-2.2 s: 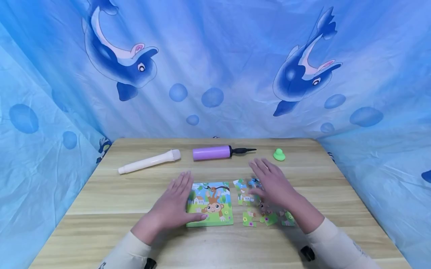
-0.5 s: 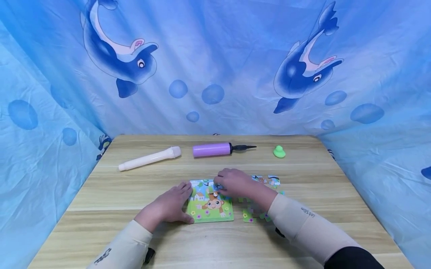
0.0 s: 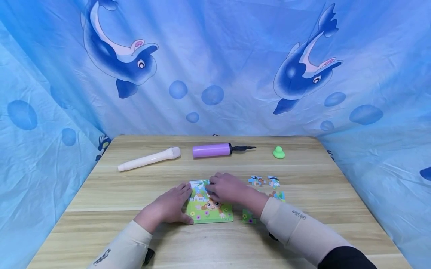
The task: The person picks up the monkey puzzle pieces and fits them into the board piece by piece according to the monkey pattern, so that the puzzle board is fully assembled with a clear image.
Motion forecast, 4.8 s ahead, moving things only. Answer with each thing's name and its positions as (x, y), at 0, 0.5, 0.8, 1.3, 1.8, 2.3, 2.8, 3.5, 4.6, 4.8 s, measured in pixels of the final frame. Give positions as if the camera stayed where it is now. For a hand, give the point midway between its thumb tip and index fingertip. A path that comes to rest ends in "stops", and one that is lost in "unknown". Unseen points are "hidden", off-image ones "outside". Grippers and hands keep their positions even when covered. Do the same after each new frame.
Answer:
sky and leaf corner puzzle piece: (207, 188) (201, 189) (197, 187) stops
monkey tail and branch puzzle piece: (257, 181) (257, 181) (257, 181) (257, 181) (256, 179) (249, 180) (220, 183) (208, 188) stops
right hand: (204, 194) (199, 194) (196, 195) (206, 187) (250, 181) (247, 184) (216, 187) (203, 191) (254, 176) (265, 181)

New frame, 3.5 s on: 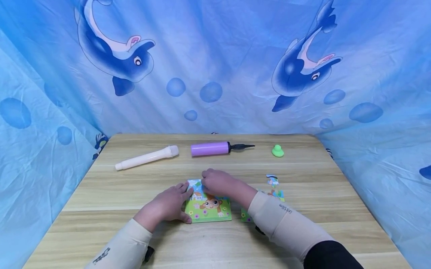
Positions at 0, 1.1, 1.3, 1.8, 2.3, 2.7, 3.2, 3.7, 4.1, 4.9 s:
branch tip corner puzzle piece: (272, 179) (271, 177) (271, 176) (272, 178) (249, 176) (223, 181) (217, 184) (216, 185) (221, 183) (221, 183)
right hand: (200, 189) (253, 174) (264, 180) (266, 181) (244, 177) (219, 183) (213, 189) (212, 191) (217, 187) (236, 200)

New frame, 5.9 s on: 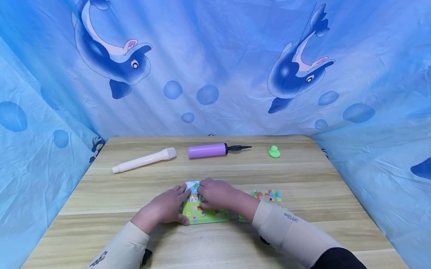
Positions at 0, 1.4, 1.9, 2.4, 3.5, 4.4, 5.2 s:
monkey head center puzzle piece: (258, 194) (258, 194) (258, 194) (258, 194) (239, 194) (206, 199) (205, 199)
right hand: (197, 203) (194, 201) (201, 195) (240, 188) (232, 187) (200, 204) (202, 211)

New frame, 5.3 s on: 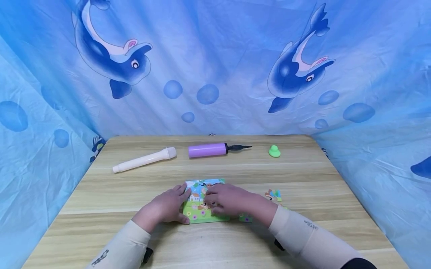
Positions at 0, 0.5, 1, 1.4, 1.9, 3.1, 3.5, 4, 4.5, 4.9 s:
monkey ear and tree puzzle piece: (273, 196) (273, 195) (274, 195) (273, 194) (259, 192) (218, 200) stops
flowery grass corner puzzle piece: (245, 218) (245, 218) (245, 218) (245, 218) (245, 218) (245, 218) (245, 218) (241, 213) (236, 212) (210, 207)
right hand: (204, 207) (247, 185) (270, 199) (271, 198) (256, 189) (212, 209) (216, 205) (238, 219) (229, 210) (202, 205)

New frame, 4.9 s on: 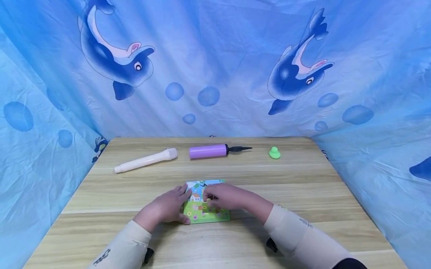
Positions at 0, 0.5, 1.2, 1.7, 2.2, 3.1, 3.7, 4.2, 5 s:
flowery grass corner puzzle piece: (210, 206) (196, 211) (193, 214) stops
monkey chin and grass puzzle piece: (266, 213) (266, 213) (266, 213) (263, 211) (260, 210) (235, 211) (207, 209) (204, 212) (204, 214)
right hand: (203, 205) (190, 207) (193, 227) (212, 210) (260, 217) (232, 211) (203, 210) (200, 212) (198, 222)

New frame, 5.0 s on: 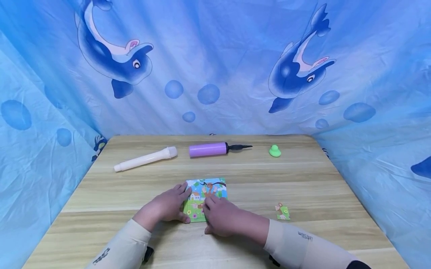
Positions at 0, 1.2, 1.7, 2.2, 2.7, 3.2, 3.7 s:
monkey hand and grass corner puzzle piece: (282, 212) (278, 212) (259, 208) (229, 209) (218, 207) (218, 210) (221, 212)
right hand: (198, 221) (276, 217) (256, 214) (224, 208) (212, 207) (209, 206) (206, 234)

